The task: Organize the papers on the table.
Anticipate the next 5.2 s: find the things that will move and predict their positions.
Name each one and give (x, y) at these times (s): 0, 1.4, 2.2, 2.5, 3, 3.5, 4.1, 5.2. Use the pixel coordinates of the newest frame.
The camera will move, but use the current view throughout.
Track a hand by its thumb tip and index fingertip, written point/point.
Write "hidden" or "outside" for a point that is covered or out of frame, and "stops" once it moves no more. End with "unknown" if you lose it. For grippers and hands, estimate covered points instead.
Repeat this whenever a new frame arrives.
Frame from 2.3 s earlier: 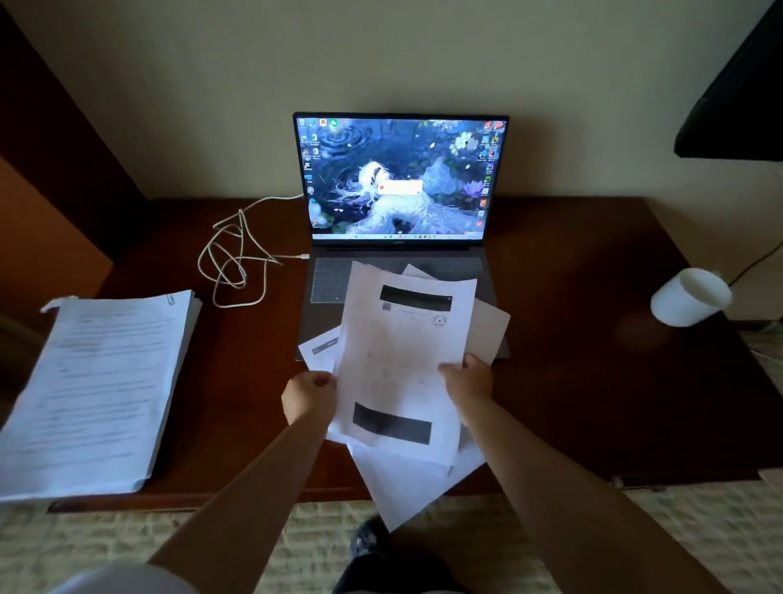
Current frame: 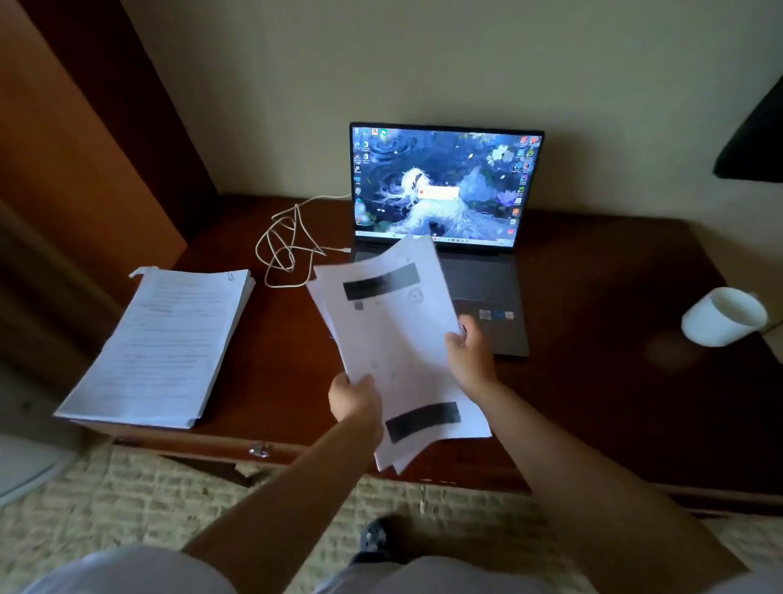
white sheets with black bars: (401, 355) (403, 320) (333, 300) (210, 324) (177, 343) (174, 341) (103, 258) (88, 286)
thick stack of printed papers: (165, 345) (165, 345) (165, 345) (165, 345) (188, 352) (211, 359) (170, 259) (162, 289)
left hand: (367, 383)/(367, 379) (372, 305)/(354, 294) (293, 312)/(279, 294) (147, 309)/(143, 295) (135, 326)/(137, 312) (142, 329)/(139, 324) (68, 274)/(54, 248) (70, 274)/(51, 259)
right hand: (452, 336)/(446, 328) (454, 320)/(463, 293) (390, 317)/(387, 295) (265, 323)/(268, 296) (217, 349)/(246, 338) (199, 338)/(228, 343) (131, 268)/(146, 254) (110, 262)/(117, 249)

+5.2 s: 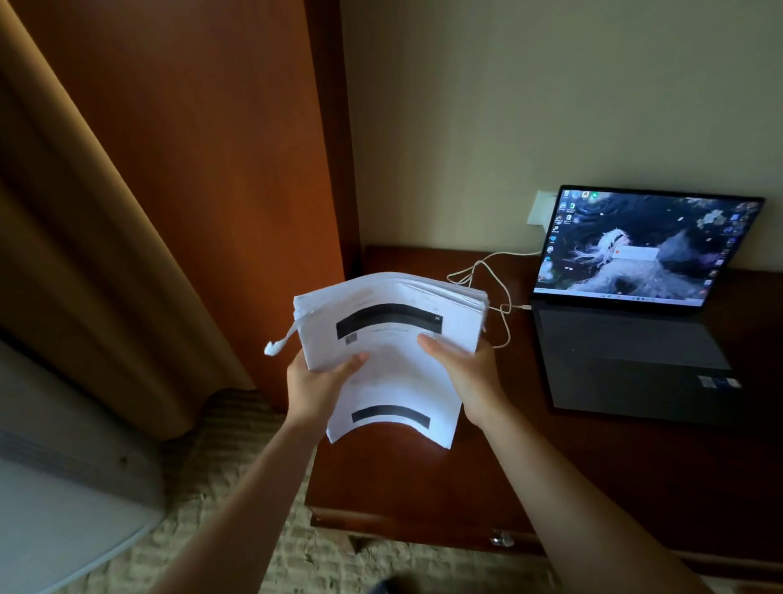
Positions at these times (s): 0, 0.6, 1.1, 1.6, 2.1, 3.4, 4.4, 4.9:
white sheets with black bars: (391, 365) (389, 371) (391, 367) (391, 367) (393, 356) outside outside outside
left hand: (364, 351)/(343, 334) (296, 296)/(304, 301) (309, 289)/(292, 288) (365, 351)/(330, 319) (369, 356)/(350, 340) outside outside outside
right hand: (419, 340)/(428, 326) (454, 269)/(474, 263) (459, 273)/(487, 249) (419, 346)/(430, 332) (418, 355)/(427, 340) outside outside outside

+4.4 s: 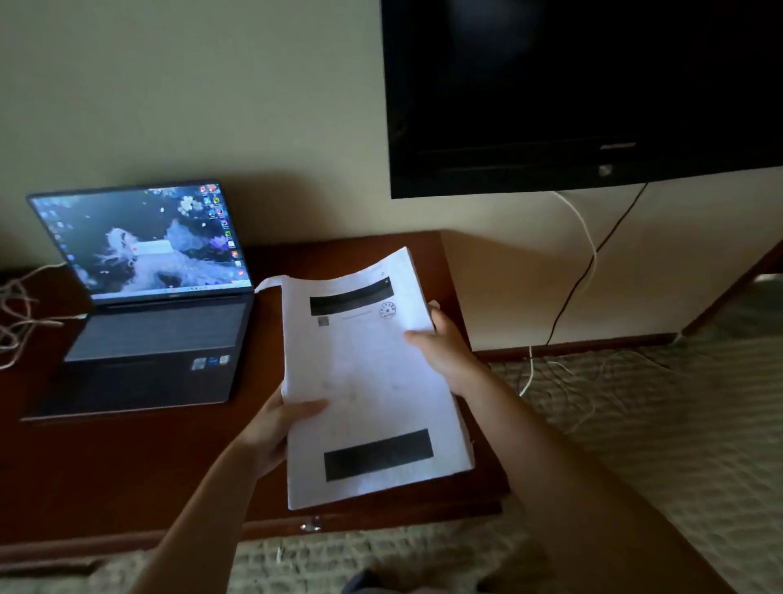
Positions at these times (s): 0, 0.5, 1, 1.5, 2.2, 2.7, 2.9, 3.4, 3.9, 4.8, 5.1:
white sheets with black bars: (366, 377) (332, 356) (301, 323) (350, 325) (424, 417) (420, 406) (419, 396) (420, 405) stops
white mug: (380, 329) (413, 316) (369, 279) (364, 285) (358, 292) stops
left hand: (339, 411)/(331, 378) (305, 389)/(298, 368) (272, 349)/(266, 333) (321, 351)/(313, 329) (387, 428)/(380, 415) (363, 416)/(368, 404) (360, 411)/(368, 396) (363, 414)/(368, 399) (370, 409)/(357, 395) (341, 362)/(350, 356) (337, 359)/(336, 358)
right hand: (408, 335)/(406, 316) (407, 337)/(413, 350) (366, 303)/(369, 312) (409, 273)/(397, 294) (477, 388)/(469, 383) (478, 401)/(475, 373) (478, 391)/(474, 362) (481, 410)/(475, 381) (468, 407)/(475, 379) (435, 350)/(436, 332) (446, 355)/(468, 340)

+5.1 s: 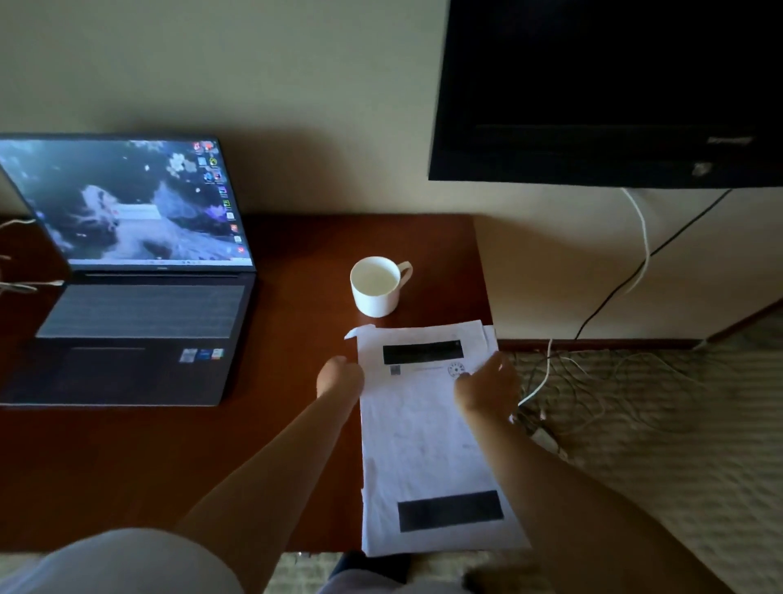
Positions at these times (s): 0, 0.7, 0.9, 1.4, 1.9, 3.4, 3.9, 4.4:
white sheets with black bars: (434, 431) (429, 416) (428, 416) (434, 419) (422, 342) (418, 338) (418, 322) (425, 410)
thick stack of printed papers: hidden hidden hidden hidden hidden (449, 376) (437, 343) hidden
left hand: (346, 366)/(344, 361) (391, 390)/(379, 367) (390, 392)/(380, 375) (414, 407)/(387, 404) (413, 377)/(375, 344) (373, 285)/(348, 277) (370, 358)/(365, 335) (377, 424)/(379, 410)
right hand: (471, 373)/(498, 356) (476, 394)/(487, 387) (481, 399)/(490, 389) (485, 410)/(491, 410) (496, 347)/(517, 335) (510, 305)/(548, 283) (499, 354)/(505, 349) (505, 427)/(502, 415)

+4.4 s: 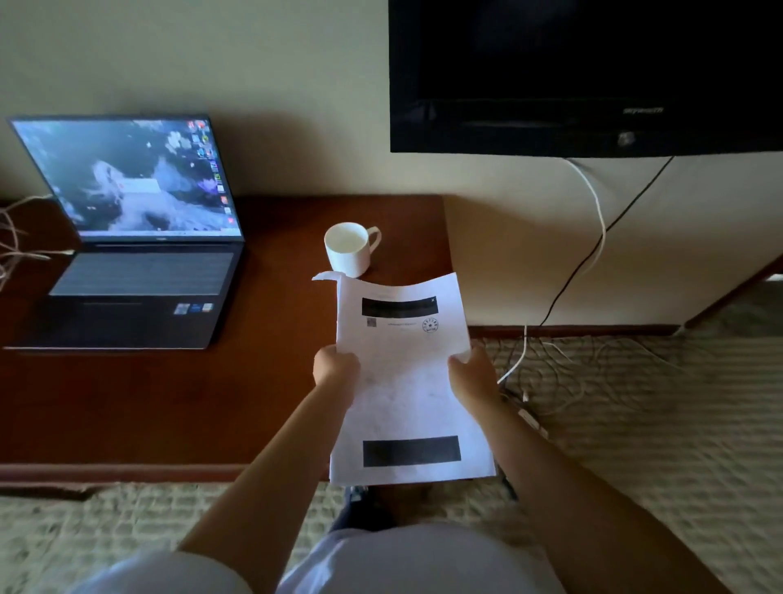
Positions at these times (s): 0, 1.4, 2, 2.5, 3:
white sheets with black bars: (405, 380) (402, 380) (422, 417) stops
white mug: (349, 249) (349, 249) (349, 248) (373, 213) (402, 192)
left hand: (343, 358)/(347, 350) (343, 359)/(342, 343) (356, 268)/(334, 245) (380, 234)/(363, 210) (405, 210)/(396, 186)
right hand: (457, 363)/(457, 355) (456, 349)/(471, 327) (381, 247)/(382, 222) (404, 203)/(408, 199) (426, 198)/(426, 190)

